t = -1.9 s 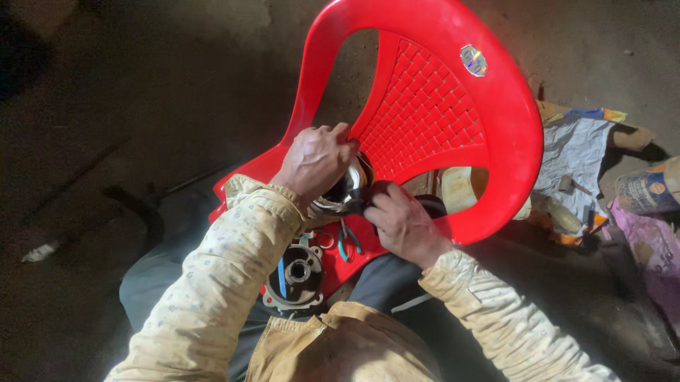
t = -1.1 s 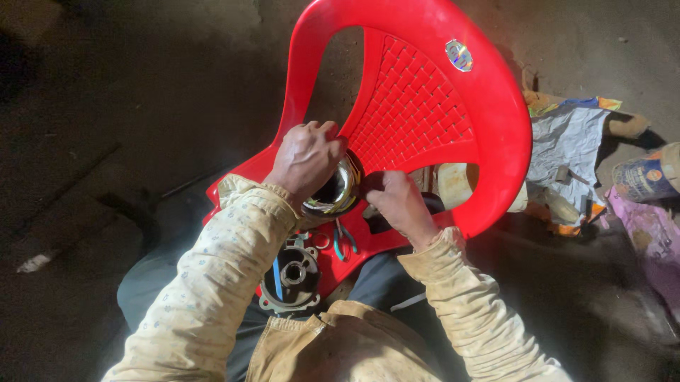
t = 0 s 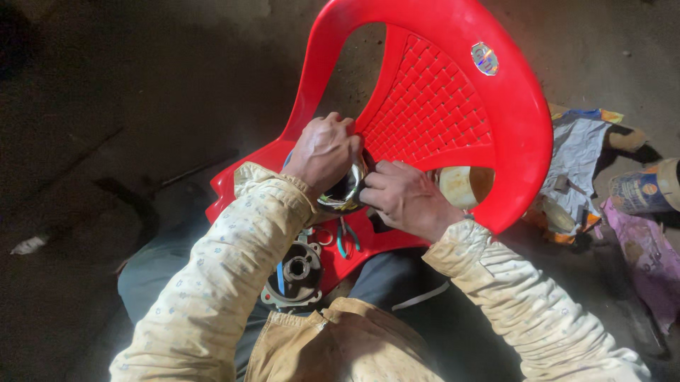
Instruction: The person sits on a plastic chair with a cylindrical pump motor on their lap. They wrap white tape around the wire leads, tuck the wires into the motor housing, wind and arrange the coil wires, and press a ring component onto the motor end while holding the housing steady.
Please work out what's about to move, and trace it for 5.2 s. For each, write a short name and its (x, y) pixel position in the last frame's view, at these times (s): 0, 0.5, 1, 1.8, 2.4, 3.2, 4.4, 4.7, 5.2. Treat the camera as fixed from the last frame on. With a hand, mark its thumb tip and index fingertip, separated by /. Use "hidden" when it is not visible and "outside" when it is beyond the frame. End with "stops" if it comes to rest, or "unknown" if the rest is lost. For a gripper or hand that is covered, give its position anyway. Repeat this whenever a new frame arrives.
cylindrical pump motor housing with coils: (340, 189) (337, 191) (337, 186) (331, 186) (331, 183) (330, 182) (329, 184) (327, 183) (332, 180)
white insulating tape strip: (357, 175) (356, 171) (355, 167) (343, 151) (326, 146) (329, 146) (321, 145) (323, 139) (327, 141)
left hand: (350, 148)/(342, 148) (348, 150)/(343, 149) (350, 150)/(346, 144) (330, 152)/(336, 142) (297, 189)/(304, 158) (303, 169)/(300, 153) (312, 155)/(305, 156) (300, 133)/(309, 165) (306, 121)/(324, 145)
right hand: (377, 205)/(372, 202) (372, 204)/(369, 195) (378, 198)/(369, 191) (370, 182)/(361, 157) (359, 168)/(357, 155) (358, 156)/(361, 156) (341, 151)/(338, 138) (339, 149)/(341, 140) (351, 153)/(351, 144)

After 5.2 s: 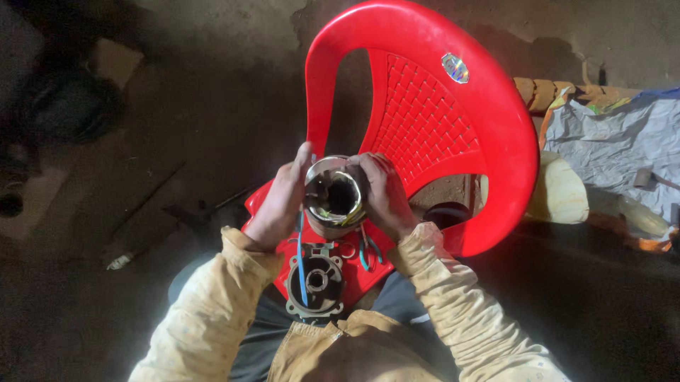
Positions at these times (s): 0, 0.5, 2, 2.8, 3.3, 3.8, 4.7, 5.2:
white insulating tape strip: (328, 162) (337, 160) (337, 147) (347, 163) (347, 168) (344, 168) (330, 168) (328, 169)
left hand: (307, 146)/(327, 166) (313, 134)/(334, 163) (316, 168)/(315, 152) (329, 164)/(328, 168) (330, 172)/(329, 171) (326, 175)/(328, 168) (311, 222)/(313, 187) (314, 218)/(314, 180)
right hand: (351, 171)/(350, 163) (345, 179)/(348, 167) (368, 171)/(372, 165) (386, 190)/(373, 170) (377, 188)/(374, 176) (368, 182)/(367, 171) (360, 177)/(343, 166) (361, 179)/(343, 166)

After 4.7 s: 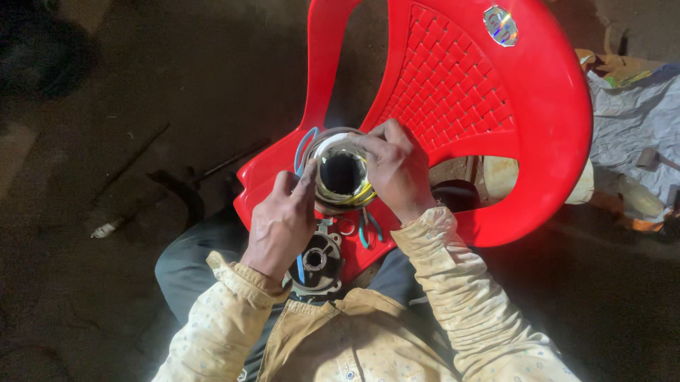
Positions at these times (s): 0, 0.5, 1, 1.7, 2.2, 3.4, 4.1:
white insulating tape strip: (334, 139) (331, 140) (331, 141) (334, 128) (333, 128) (348, 132) (356, 145)
left hand: (311, 199)/(314, 161) (314, 194)/(315, 152) (310, 191)/(311, 156) (306, 180)/(286, 137) (305, 190)/(289, 145) (323, 148)/(329, 129) (326, 154)/(332, 147)
right hand: (367, 150)/(349, 138) (368, 153)/(349, 137) (363, 159)/(347, 139) (348, 161)/(333, 143) (346, 162)/(337, 139) (350, 165)/(336, 144) (371, 182)/(358, 168)

